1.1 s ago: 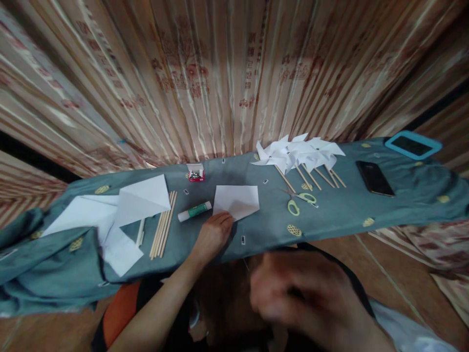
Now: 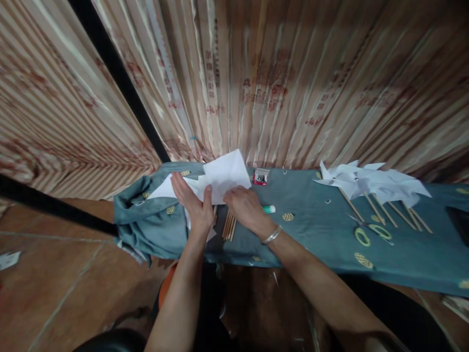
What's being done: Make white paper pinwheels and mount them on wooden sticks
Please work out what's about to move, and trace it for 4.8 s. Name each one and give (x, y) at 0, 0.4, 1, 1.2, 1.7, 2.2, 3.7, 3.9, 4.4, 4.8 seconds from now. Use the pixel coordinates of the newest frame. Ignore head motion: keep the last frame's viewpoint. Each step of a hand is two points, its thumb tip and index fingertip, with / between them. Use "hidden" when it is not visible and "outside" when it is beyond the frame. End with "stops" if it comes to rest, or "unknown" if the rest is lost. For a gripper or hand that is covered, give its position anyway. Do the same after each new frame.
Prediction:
white paper square with diagonal creases: (227, 174) (216, 192) (293, 161) (329, 172) (301, 227) (303, 227) (289, 229) stops
white paper sheet: (220, 188) (220, 188) (220, 188) (220, 188) (220, 188) (220, 188) (238, 156) (230, 162) (229, 163) (228, 166)
left hand: (211, 188)/(179, 171) (194, 187)/(162, 172) (230, 194)/(207, 174) (276, 221)/(269, 195) (299, 246)/(305, 241) (287, 239)/(293, 238) (258, 193)/(258, 176) (240, 180)/(238, 169) (236, 176)/(233, 169) (220, 178)/(220, 177)
right hand: (227, 199)/(227, 202) (212, 212)/(217, 215) (322, 182)/(321, 182) (353, 208)/(349, 206) (321, 261)/(314, 258) (340, 250)/(330, 238) (320, 234)/(315, 234) (317, 233)/(312, 234) (316, 239)/(310, 242) (314, 240)/(309, 243)

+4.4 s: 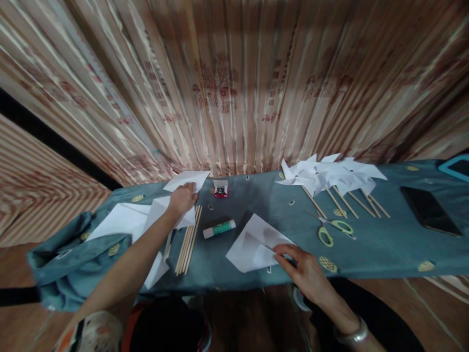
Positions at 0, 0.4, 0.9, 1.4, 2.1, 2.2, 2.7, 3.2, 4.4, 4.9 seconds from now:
white paper sheet: (188, 180) (186, 185) (175, 208) (175, 209) (167, 208) (167, 210) (153, 219) stops
left hand: (197, 193)/(194, 186) (175, 201)/(178, 198) (160, 237)/(166, 228) (160, 237)/(166, 230) (116, 247)/(130, 237) (112, 247)/(125, 241) (126, 240)/(135, 230) (270, 315)/(273, 266) (259, 281)/(264, 273) (247, 263)/(251, 250)
right hand: (277, 254)/(273, 257) (274, 256)/(271, 259) (276, 257)/(274, 260) (220, 251)/(217, 236) (169, 229)/(168, 226) (167, 231)/(166, 228) (167, 242)/(153, 235) (282, 245)/(271, 234) (285, 275)/(274, 272) (279, 254)/(276, 255)

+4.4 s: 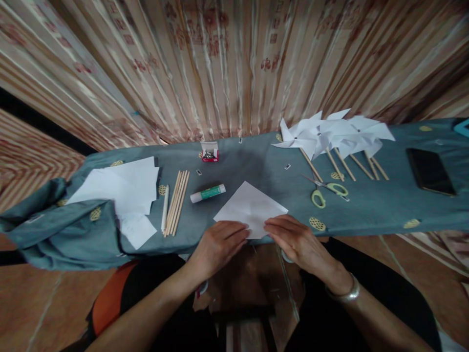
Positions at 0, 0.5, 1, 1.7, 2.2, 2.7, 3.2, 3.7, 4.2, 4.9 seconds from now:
white paper square with diagonal creases: (250, 209) (250, 204) (246, 202) (245, 200) (245, 199) (246, 199) (246, 198) (242, 196) (242, 191) (242, 191)
left hand: (245, 241)/(250, 234) (234, 225)/(239, 213) (252, 243)/(257, 221) (252, 242)/(253, 214) (252, 242)/(252, 214) (253, 243)/(252, 213) (253, 243)/(252, 214) (250, 238)/(251, 212) (247, 232)/(249, 209) (228, 239)/(229, 215)
right hand: (271, 234)/(261, 232) (267, 216)/(264, 217) (261, 200)/(259, 201) (260, 194)/(259, 196) (260, 193)/(260, 197) (260, 193)/(260, 197) (260, 193)/(259, 197) (254, 203)/(259, 188) (253, 205)/(264, 188) (255, 202)/(271, 186)

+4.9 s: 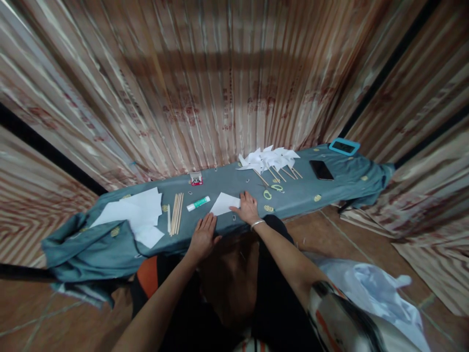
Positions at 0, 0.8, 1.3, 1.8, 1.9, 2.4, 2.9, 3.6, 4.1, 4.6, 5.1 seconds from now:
right hand: (232, 205)/(241, 194) (248, 202)/(243, 195) (246, 202)/(245, 196) (247, 203)/(244, 197) (249, 203)/(244, 197) (252, 205)/(244, 197) (250, 203)/(244, 200) (243, 203)/(242, 203) (243, 207)/(243, 209) (236, 221)/(231, 219) (235, 222)/(232, 222)

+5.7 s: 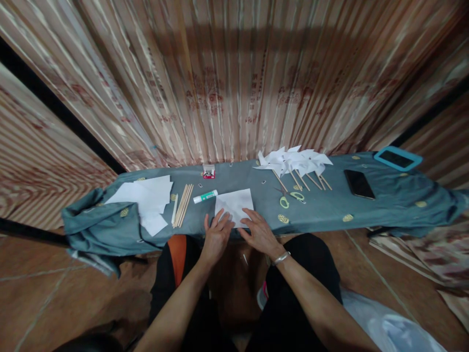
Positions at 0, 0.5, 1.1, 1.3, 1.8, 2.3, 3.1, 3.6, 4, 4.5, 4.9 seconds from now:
white paper square with diagonal creases: (234, 207) (236, 209) (240, 214) (240, 216) (240, 217) (239, 212) stops
left hand: (229, 229)/(235, 225) (229, 228)/(236, 221) (232, 229)/(239, 228) (231, 233)/(239, 229) (230, 230)/(240, 223) (230, 224)/(235, 219) (223, 215)/(224, 210) (246, 234)/(248, 215) stops
right hand: (241, 228)/(239, 223) (247, 228)/(240, 224) (258, 225)/(247, 216) (258, 225)/(248, 220) (258, 226)/(249, 222) (257, 222)/(250, 221) (256, 211)/(257, 216) (255, 209)/(256, 215) stops

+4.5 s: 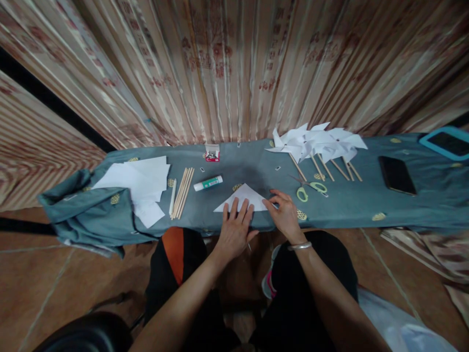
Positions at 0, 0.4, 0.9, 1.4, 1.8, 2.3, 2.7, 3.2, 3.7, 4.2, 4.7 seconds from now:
right hand: (264, 199)/(266, 205) (264, 199)/(266, 204) (263, 199)/(265, 203) (257, 204)/(265, 193) (259, 204)/(265, 194) (269, 204)/(270, 196) (273, 205)/(271, 197) (280, 206)/(271, 197) (281, 203)/(271, 193) (268, 203)/(266, 203) (272, 201)/(271, 200)

